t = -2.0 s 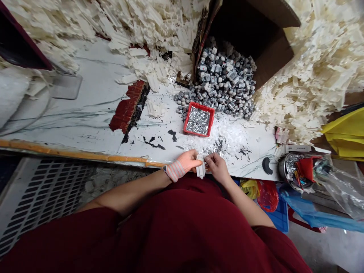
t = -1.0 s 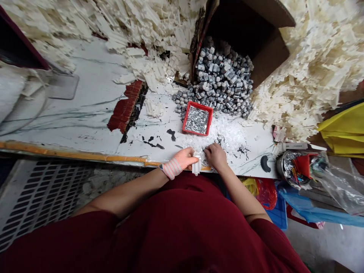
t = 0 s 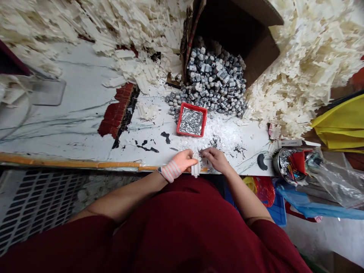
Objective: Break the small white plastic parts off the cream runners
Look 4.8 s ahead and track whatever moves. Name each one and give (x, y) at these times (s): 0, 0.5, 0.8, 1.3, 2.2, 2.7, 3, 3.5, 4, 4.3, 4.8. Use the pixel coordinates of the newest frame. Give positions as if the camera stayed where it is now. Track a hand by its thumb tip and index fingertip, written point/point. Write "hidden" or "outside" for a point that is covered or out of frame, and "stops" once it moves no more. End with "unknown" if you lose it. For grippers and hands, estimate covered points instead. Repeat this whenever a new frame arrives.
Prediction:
white ribbed plastic piece: (195, 168) (196, 167) (197, 165) (198, 165) (200, 163) (197, 161) (197, 160) (194, 166) (193, 155) (191, 144) (196, 155)
left hand: (198, 161)/(192, 159) (200, 160)/(194, 158) (199, 159)/(194, 156) (202, 159)/(196, 157) (204, 158)/(201, 156) (200, 155)/(200, 157) (200, 155)/(201, 157) (196, 159)/(195, 155) (196, 149)/(192, 146) (197, 144)/(192, 141) (199, 148)/(194, 144)
right hand: (204, 151)/(202, 154) (212, 142)/(213, 143) (203, 151)/(203, 153) (202, 153)/(203, 155) (226, 141)/(226, 139) (204, 149)/(203, 147) (202, 148)/(202, 147) (208, 127)/(207, 126) (209, 123)/(207, 123) (198, 146)/(198, 147) (244, 126)/(241, 123)

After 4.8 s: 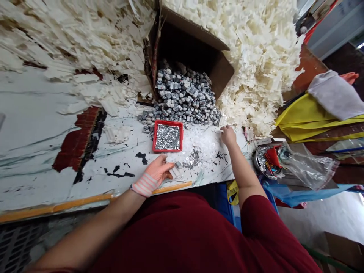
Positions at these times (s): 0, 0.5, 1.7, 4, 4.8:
white ribbed plastic piece: (175, 171) hidden (171, 181) (177, 179) (177, 171)
flat cream plastic strip: hidden hidden (228, 163) (201, 169) (181, 170)
right hand: (221, 133)/(218, 130) (227, 133)/(226, 132) (230, 159)/(235, 162) (205, 169)/(206, 171) (181, 175)/(185, 177)

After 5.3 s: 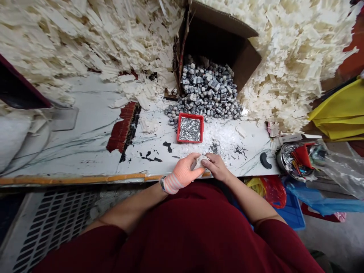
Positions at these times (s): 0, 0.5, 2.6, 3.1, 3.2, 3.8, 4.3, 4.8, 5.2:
white ribbed plastic piece: (199, 162) (192, 153) hidden hidden hidden hidden hidden hidden hidden
flat cream plastic strip: (203, 159) (196, 154) hidden hidden hidden hidden hidden hidden hidden
white ribbed plastic piece: hidden hidden hidden (179, 168) (180, 168) (197, 166) (197, 169) (197, 170) (198, 178)
right hand: (202, 160)/(208, 165) (191, 167)/(200, 167) (218, 154)/(213, 154) (218, 158)/(215, 155) (218, 158)/(214, 155) (205, 154)/(204, 154) (201, 156)/(200, 158) (200, 157)/(201, 160) (201, 166)/(202, 169)

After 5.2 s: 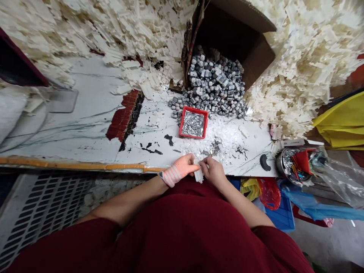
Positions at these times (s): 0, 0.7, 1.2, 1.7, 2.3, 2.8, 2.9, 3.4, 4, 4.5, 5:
white ribbed plastic piece: (198, 174) (194, 167) (197, 169) (198, 171) (207, 171) (206, 170) (206, 170) (208, 161) (208, 164) (208, 156) (200, 167)
left hand: (200, 167)/(195, 164) (199, 160)/(194, 159) (201, 162)/(196, 160) (203, 164)/(198, 163) (212, 165)/(206, 162) (211, 165)/(206, 163) (211, 164)/(205, 163) (211, 163)/(207, 161) (213, 157)/(211, 156) (208, 158)/(210, 155) (203, 160)/(202, 156)
right hand: (202, 162)/(203, 165) (206, 149)/(206, 150) (204, 159)/(204, 161) (206, 163)/(206, 164) (226, 163)/(225, 163) (214, 161)/(213, 162) (213, 160)/(213, 162) (211, 157)/(211, 159) (251, 137)/(250, 137) (214, 156)/(214, 156) (212, 131)/(214, 132)

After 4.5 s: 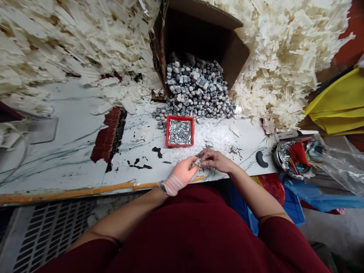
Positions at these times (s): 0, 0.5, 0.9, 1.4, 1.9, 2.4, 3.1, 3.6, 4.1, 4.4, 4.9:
white ribbed plastic piece: (197, 164) (190, 176) (187, 167) (182, 153) (189, 166) (188, 170) (188, 167) (187, 168) (189, 166) stops
flat cream plastic strip: (235, 131) (235, 131) (235, 131) (235, 131) (235, 134) (235, 137) (196, 164) (193, 167) (192, 164) stops
left hand: (197, 166)/(200, 162) (193, 169)/(192, 164) (188, 161)/(185, 158) (188, 153)/(183, 149) (193, 158)/(191, 155) (192, 162)/(189, 159) (191, 160)/(187, 157) (188, 163)/(187, 159) (195, 167)/(192, 157) (196, 170)/(195, 161) (193, 171)/(192, 159)
right hand: (202, 164)/(203, 163) (199, 137)/(202, 137) (198, 126)/(197, 123) (189, 157)/(188, 154) (235, 132)/(237, 131) (232, 134)/(238, 137) (198, 164)/(201, 164) (196, 167)/(201, 166) (196, 160)/(200, 166) (192, 163)/(200, 168) (187, 172)/(196, 167)

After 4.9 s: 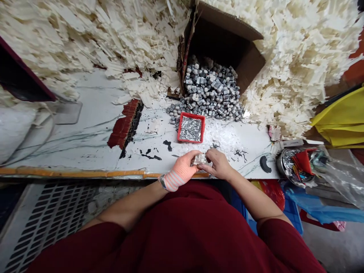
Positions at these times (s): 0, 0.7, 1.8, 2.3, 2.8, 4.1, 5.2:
white ribbed plastic piece: (199, 160) (197, 152) (191, 157) (195, 164) stops
flat cream plastic strip: (201, 159) (202, 150) (195, 154) (204, 160) (202, 159) (201, 158) (203, 156)
left hand: (202, 166)/(201, 154) (198, 151)/(197, 147) (196, 162)/(194, 151) (199, 171)/(196, 160) (197, 170)/(197, 157) stops
right hand: (198, 166)/(206, 163) (196, 160)/(200, 144) (198, 158)/(201, 157) (192, 169)/(198, 164) (200, 163)/(199, 165) (191, 169)/(197, 161) (197, 168)/(198, 163)

